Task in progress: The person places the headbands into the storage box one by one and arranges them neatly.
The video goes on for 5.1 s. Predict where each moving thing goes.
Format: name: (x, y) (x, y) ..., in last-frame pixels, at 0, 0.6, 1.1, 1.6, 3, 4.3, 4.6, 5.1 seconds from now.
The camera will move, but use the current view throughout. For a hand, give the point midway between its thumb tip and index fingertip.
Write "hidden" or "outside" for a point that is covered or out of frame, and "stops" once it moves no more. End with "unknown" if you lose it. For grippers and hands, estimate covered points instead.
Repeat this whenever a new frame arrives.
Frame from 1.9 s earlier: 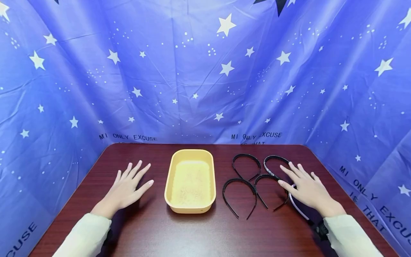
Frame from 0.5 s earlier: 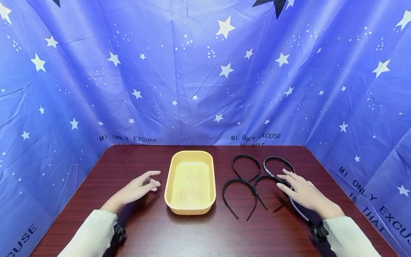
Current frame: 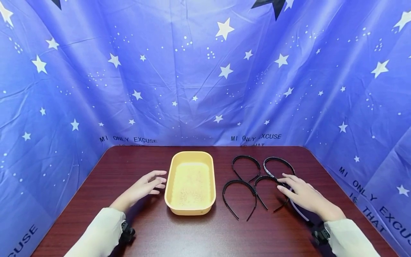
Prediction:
black toothed headband: (240, 199) (240, 199) (240, 199) (240, 199) (240, 199) (242, 196) (242, 192) (241, 186)
right hand: (281, 185) (278, 186) (272, 186) (261, 188) (253, 186) (254, 180) (254, 177) (253, 171)

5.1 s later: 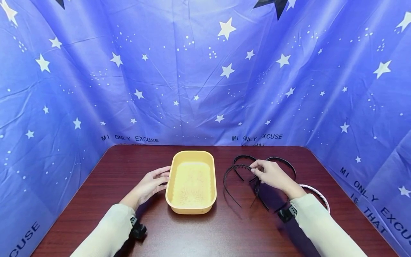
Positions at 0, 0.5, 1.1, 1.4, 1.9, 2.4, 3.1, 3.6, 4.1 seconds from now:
black toothed headband: (241, 186) (239, 182) (227, 179) (221, 179) (210, 177) (199, 177) (191, 179) (190, 181) (189, 183)
right hand: (254, 170) (251, 167) (239, 165) (233, 166) (222, 163) (212, 164) (202, 165) (201, 167) (201, 169)

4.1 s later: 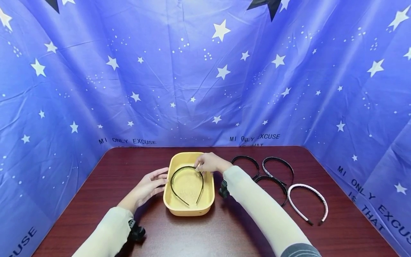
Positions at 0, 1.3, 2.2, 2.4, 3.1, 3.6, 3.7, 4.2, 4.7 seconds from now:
right hand: (198, 171) (198, 171) (200, 171) (202, 171) (211, 171) (222, 173) (225, 172) (241, 175) (255, 178)

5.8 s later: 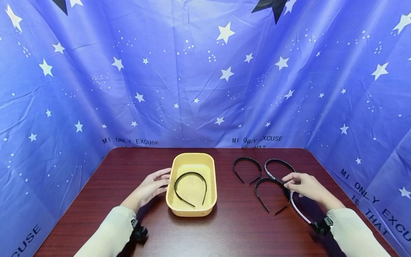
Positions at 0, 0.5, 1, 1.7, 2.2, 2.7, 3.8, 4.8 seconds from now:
black toothed headband: (273, 195) (273, 195) (273, 195) (272, 196) (273, 196) (273, 196) (266, 194) (254, 189)
right hand: (287, 184) (290, 187) (287, 188) (288, 186) (288, 185) (288, 185) (279, 180) (266, 175)

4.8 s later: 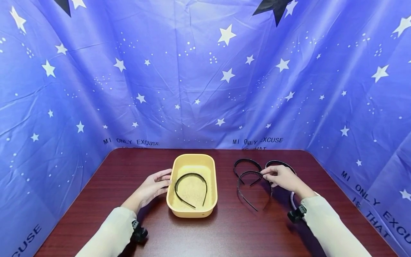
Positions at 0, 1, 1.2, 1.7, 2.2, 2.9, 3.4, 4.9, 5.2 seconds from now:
black toothed headband: (255, 191) (239, 184) (236, 183) (229, 183) (218, 185) (207, 184) (198, 184) (192, 187) (192, 187)
right hand: (267, 176) (251, 170) (247, 169) (240, 169) (228, 169) (216, 168) (209, 168) (200, 171) (200, 172)

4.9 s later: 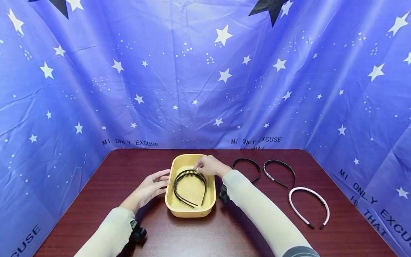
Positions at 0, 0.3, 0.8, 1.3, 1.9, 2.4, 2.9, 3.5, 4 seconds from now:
right hand: (199, 171) (198, 172) (199, 173) (198, 173) (197, 172) (197, 171) (198, 170) (201, 172) (207, 172)

